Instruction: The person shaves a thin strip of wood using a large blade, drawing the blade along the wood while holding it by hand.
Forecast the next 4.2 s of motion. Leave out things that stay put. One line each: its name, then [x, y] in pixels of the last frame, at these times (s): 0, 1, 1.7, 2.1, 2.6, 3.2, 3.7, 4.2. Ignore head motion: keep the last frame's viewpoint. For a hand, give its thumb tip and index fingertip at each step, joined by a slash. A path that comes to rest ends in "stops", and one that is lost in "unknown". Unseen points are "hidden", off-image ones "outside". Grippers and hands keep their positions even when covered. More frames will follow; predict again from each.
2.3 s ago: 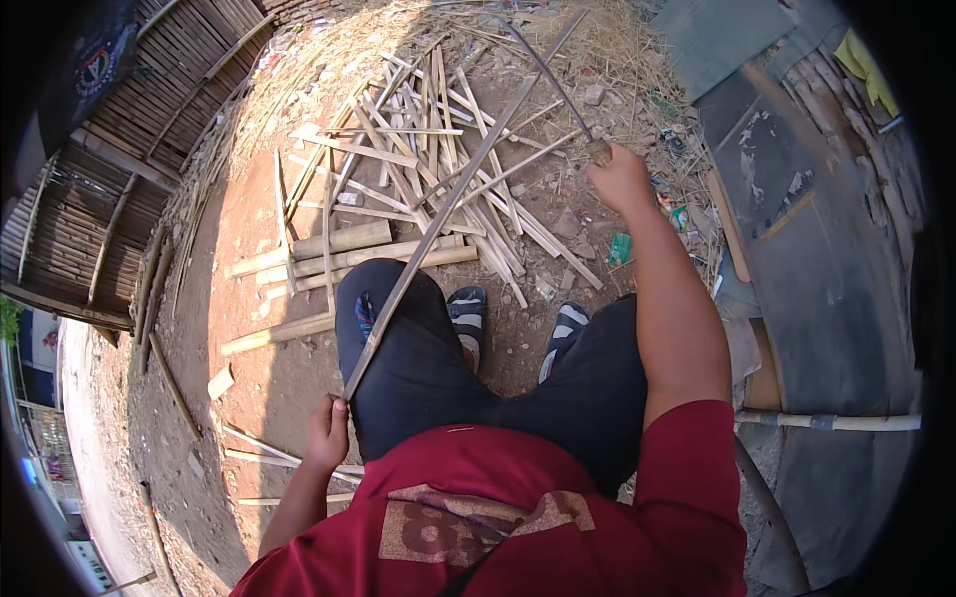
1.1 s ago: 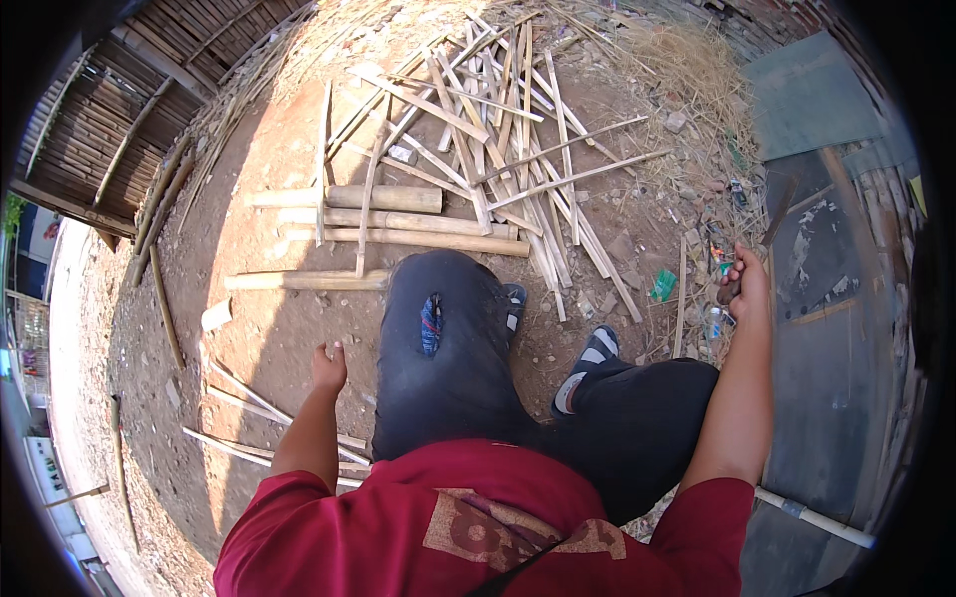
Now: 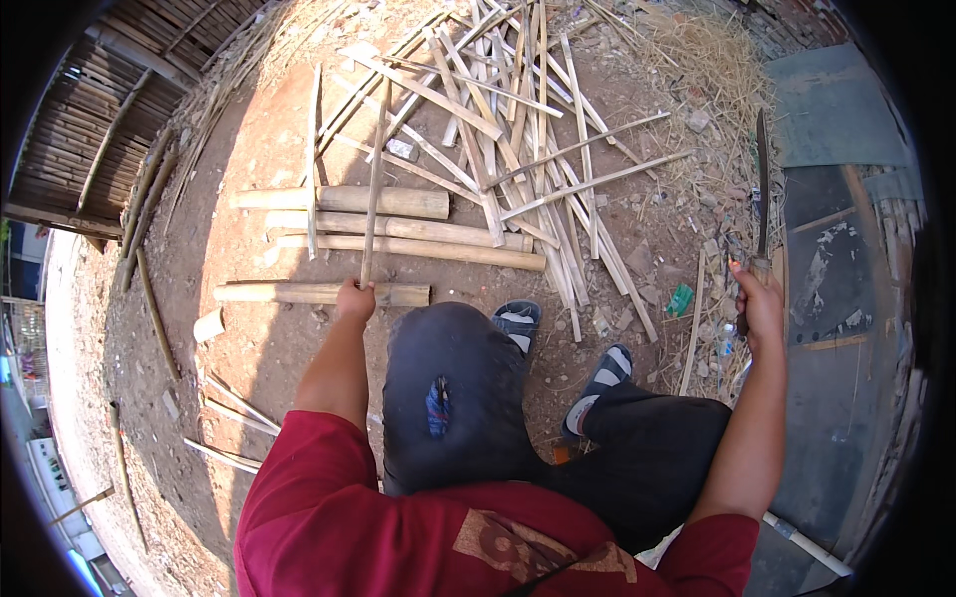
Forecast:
machete with wooden handle: [762, 216] [729, 199] [703, 190] [623, 200] [597, 259] [616, 235] [601, 250] [685, 170]
thin bamboo strip: [373, 179] [363, 210] [343, 210] [283, 150] [750, 198] [731, 200] [731, 228] [684, 232]
left hand: [371, 283]/[361, 284] [394, 324]/[377, 319] [377, 305]/[379, 314] [316, 322]/[314, 333] [524, 368]/[491, 358] [597, 363]/[558, 361] [563, 387]/[530, 378] [493, 404]/[464, 401]
right hand: [738, 268]/[742, 272] [717, 268]/[726, 274] [703, 271]/[712, 275] [665, 302]/[686, 271] [676, 324]/[694, 298] [684, 317]/[690, 285] [694, 312]/[693, 276] [708, 267]/[721, 239]

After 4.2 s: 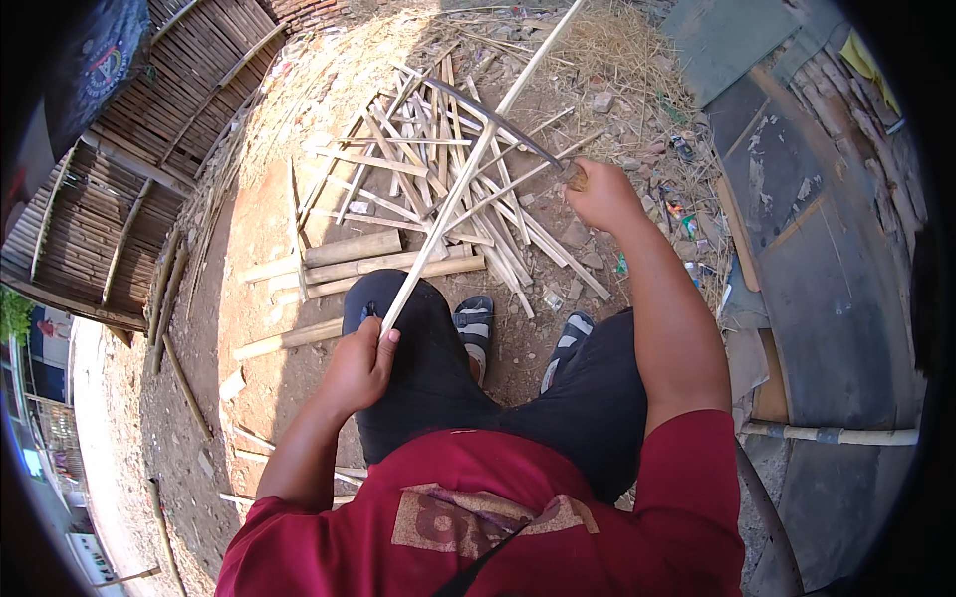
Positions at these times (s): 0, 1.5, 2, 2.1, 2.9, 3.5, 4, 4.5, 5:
machete with wooden handle: [509, 128] [468, 181] [474, 165] [442, 223] [421, 245] [457, 186] [499, 170] [574, 103] [524, 129]
thin bamboo strip: [475, 158] [456, 210] [461, 211] [464, 211] [453, 203] [458, 215] [463, 216] [460, 219] [458, 224]
left hand: [397, 328]/[383, 336] [361, 398]/[350, 399] [354, 406]/[344, 406] [357, 407]/[345, 405] [355, 409]/[344, 408] [347, 415]/[336, 414] [343, 409]/[334, 406] [335, 413]/[326, 411] [334, 416]/[324, 413]
right hand: [567, 190]/[573, 165] [539, 223]/[543, 208] [549, 222]/[548, 194] [535, 238]/[532, 209] [515, 246]/[506, 221] [541, 228]/[532, 203] [572, 220]/[574, 206] [594, 179]/[606, 158] [573, 197]/[578, 177]

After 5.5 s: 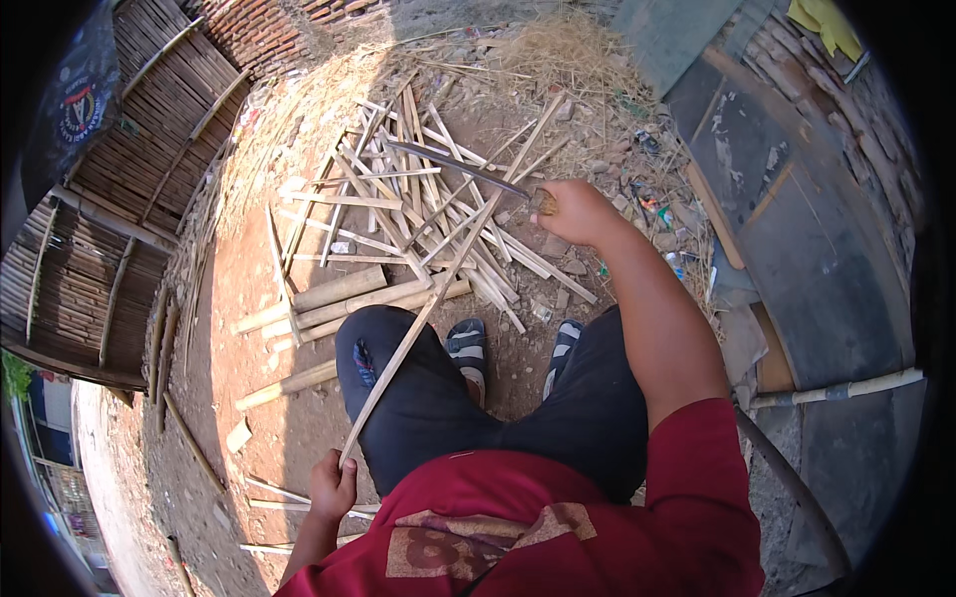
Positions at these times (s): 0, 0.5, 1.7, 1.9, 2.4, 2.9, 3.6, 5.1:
machete with wooden handle: [472, 170] [467, 193] [518, 132] [459, 188] [442, 220] [430, 249] [469, 160] [477, 169]
thin bamboo strip: [453, 269] [449, 264] [456, 254] [455, 259] [448, 256] [446, 253] [438, 238] [439, 251]
left hand: [352, 456]/[346, 469] [350, 451]/[343, 469] [345, 450]/[339, 469] [341, 451]/[337, 470] [342, 451]/[342, 474] [339, 442]/[343, 466] stops
right hand: [532, 218]/[540, 200] [527, 244]/[529, 218] [563, 200]/[562, 183] [539, 228]/[534, 205] [528, 241]/[537, 221] [522, 247]/[522, 228] [540, 214]/[549, 192] [545, 224]/[540, 206]

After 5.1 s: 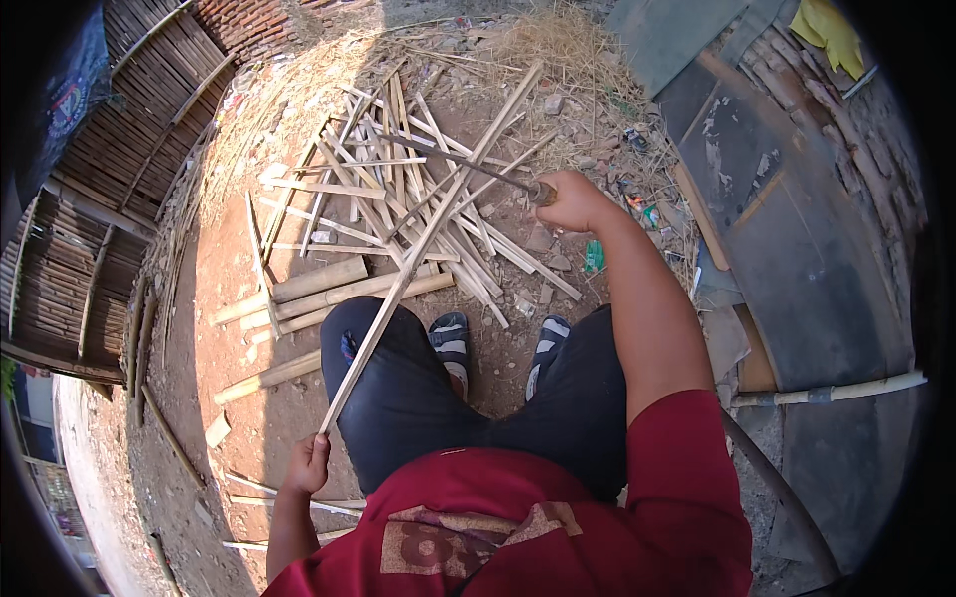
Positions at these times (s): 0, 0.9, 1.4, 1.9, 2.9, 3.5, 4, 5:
machete with wooden handle: [466, 161] [521, 112] [484, 143] [462, 152] [384, 291] [404, 220] [387, 277] [474, 123]
thin bamboo strip: [423, 243] [427, 246] [426, 239] [408, 208] [424, 202] [420, 215] [426, 208] [422, 215]
left hand: [320, 438]/[324, 463] [308, 439]/[311, 464] [316, 435]/[320, 462] [336, 398]/[348, 434] [375, 347]/[381, 382] [373, 343]/[380, 375] [377, 345]/[384, 374] [357, 377]/[359, 401]
right hand: [534, 219]/[529, 201] [562, 190]/[568, 172] [542, 205]/[544, 187] [529, 210]/[524, 182] [472, 262]/[476, 241] [499, 238]/[495, 220] [492, 258]/[486, 243] [530, 193]/[533, 168]

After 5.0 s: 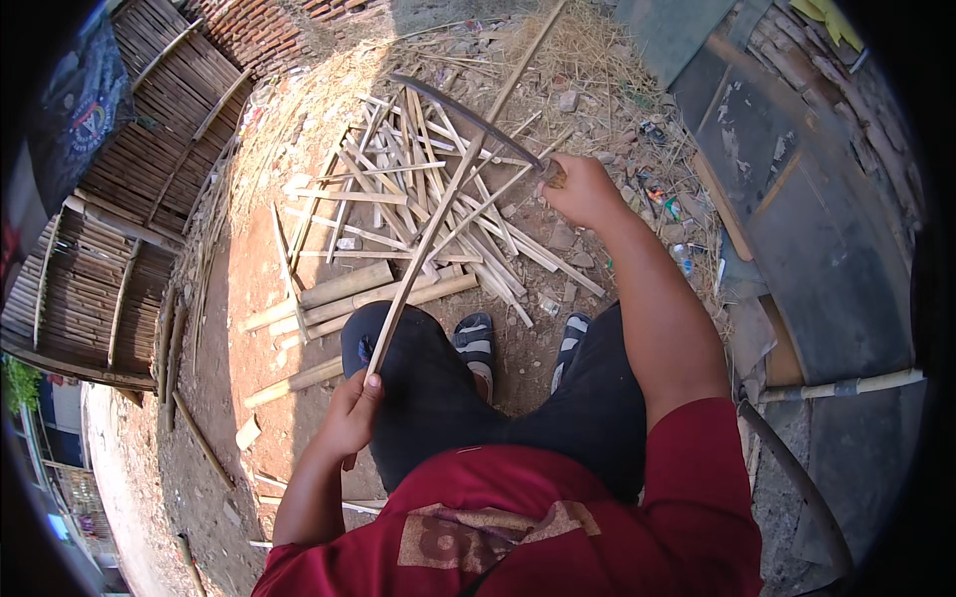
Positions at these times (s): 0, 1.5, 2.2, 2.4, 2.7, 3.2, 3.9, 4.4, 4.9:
machete with wooden handle: [484, 125] [559, 109] [523, 101] [398, 263] [440, 152] [404, 278] [437, 186] [397, 276] [453, 181]
thin bamboo strip: [438, 218] [502, 182] [478, 174] [446, 168] [441, 170] [439, 172] [479, 161] [465, 166] [461, 173]
left hand: [378, 376]/[381, 399] [476, 252]/[493, 266] [432, 320]/[423, 336] [431, 315]/[410, 332] [418, 323]/[394, 346] [429, 347]/[399, 354] [404, 353]/[368, 365] [411, 345]/[374, 359] [392, 360]/[363, 373]
right hand: [543, 191]/[546, 166] [512, 171]/[523, 166] [522, 175]/[540, 161] [507, 252]/[500, 223] [523, 211]/[523, 182] [512, 251]/[500, 221] [531, 223]/[523, 193] [502, 261]/[487, 234] [542, 218]/[541, 194]

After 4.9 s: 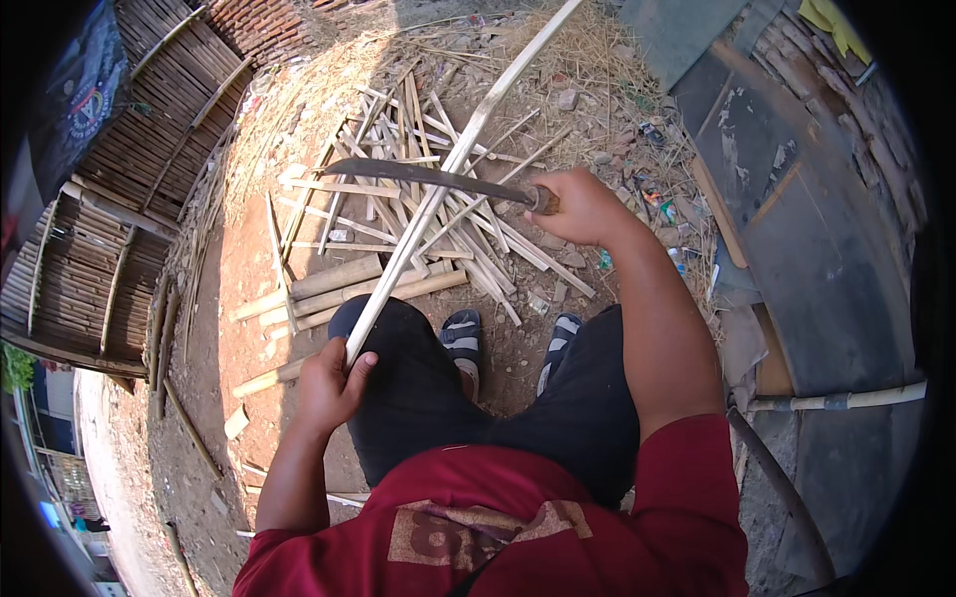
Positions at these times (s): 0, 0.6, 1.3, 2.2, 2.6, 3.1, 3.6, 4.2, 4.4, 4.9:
machete with wooden handle: [441, 178] [415, 286] [427, 181] [640, 127] [654, 118] [660, 131] [648, 134] [627, 133] [613, 133] [577, 149]
thin bamboo strip: [450, 170] [441, 255] [440, 252] [242, 499] hidden hidden hidden hidden hidden hidden
thin bamboo strip: [499, 184] [499, 184] [499, 184] [499, 184] [499, 184] [499, 184] [470, 167] [415, 133] [395, 123] [431, 178]
left hand: [374, 357]/[346, 368] [356, 470]/[347, 485] [356, 468]/[347, 479] [300, 533]/[310, 549] [317, 441]/[322, 444] [402, 287]/[394, 281] [436, 265]/[426, 259] [354, 145]/[352, 155] [338, 69]/[337, 78] [314, 94]/[348, 102]
right hand: [530, 218]/[531, 193] [504, 271]/[499, 246] [505, 228]/[511, 206] [605, 160]/[616, 169] [622, 146]/[634, 158] [644, 150]/[648, 174] [638, 167]/[644, 186] [614, 162]/[627, 185] [597, 156]/[607, 175] [590, 212]/[616, 201]

